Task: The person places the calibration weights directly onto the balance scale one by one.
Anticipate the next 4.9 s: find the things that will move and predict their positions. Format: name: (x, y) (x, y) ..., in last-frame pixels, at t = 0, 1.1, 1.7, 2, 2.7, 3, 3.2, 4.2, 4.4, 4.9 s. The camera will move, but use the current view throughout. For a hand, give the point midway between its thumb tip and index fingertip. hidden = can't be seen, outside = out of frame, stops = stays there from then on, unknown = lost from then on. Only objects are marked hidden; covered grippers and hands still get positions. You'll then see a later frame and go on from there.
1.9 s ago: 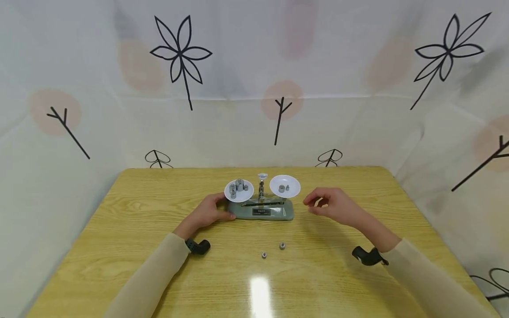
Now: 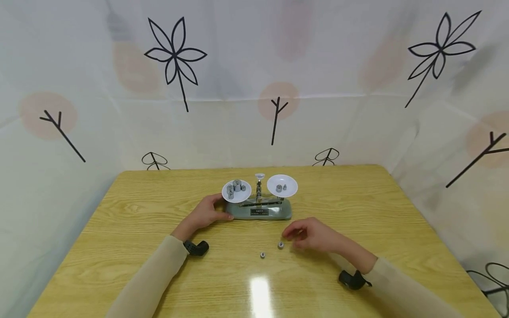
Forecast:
medium silver calibration weight: (281, 245) (281, 245) (282, 246) (283, 245) (285, 242) (287, 238) (288, 235) (300, 220) (302, 215) (304, 204)
right hand: (295, 243) (288, 249) (288, 251) (289, 249) (291, 246) (293, 242) (294, 239) (307, 221) (308, 218) (311, 208)

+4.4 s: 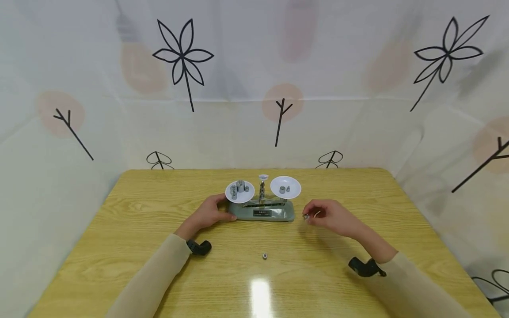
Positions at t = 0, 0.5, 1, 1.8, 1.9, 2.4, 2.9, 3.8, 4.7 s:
medium silver calibration weight: (306, 218) (308, 207) (312, 197) (308, 180) (306, 178) (298, 175) (291, 179) (286, 185) (286, 184)
right hand: (312, 220) (315, 210) (318, 199) (314, 183) (313, 182) (305, 179) (298, 183) (295, 185) (299, 184)

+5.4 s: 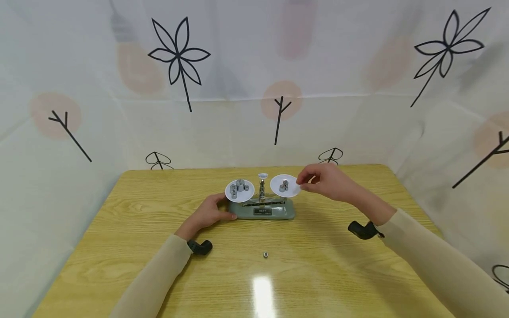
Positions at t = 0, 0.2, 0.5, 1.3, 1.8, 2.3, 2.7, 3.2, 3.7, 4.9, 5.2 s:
right hand: (307, 188) (307, 192) (305, 201) (289, 230) (277, 240) (268, 244) (263, 250) (265, 255) (270, 258) (273, 257) (275, 252)

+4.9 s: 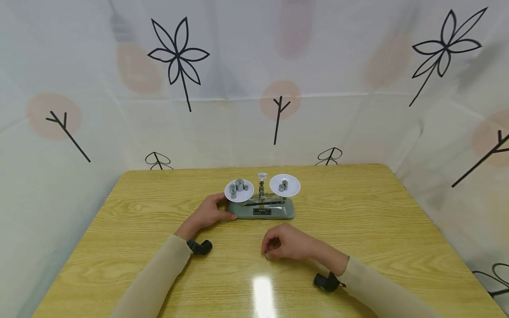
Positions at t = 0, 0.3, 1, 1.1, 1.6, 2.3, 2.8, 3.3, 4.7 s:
small silver calibration weight: (265, 254) (267, 250) (283, 236) (285, 235) (296, 228) (304, 210) (304, 196) (299, 189) (291, 189)
right hand: (272, 256) (274, 252) (289, 238) (292, 236) (302, 231) (311, 211) (312, 198) (307, 192) (299, 190)

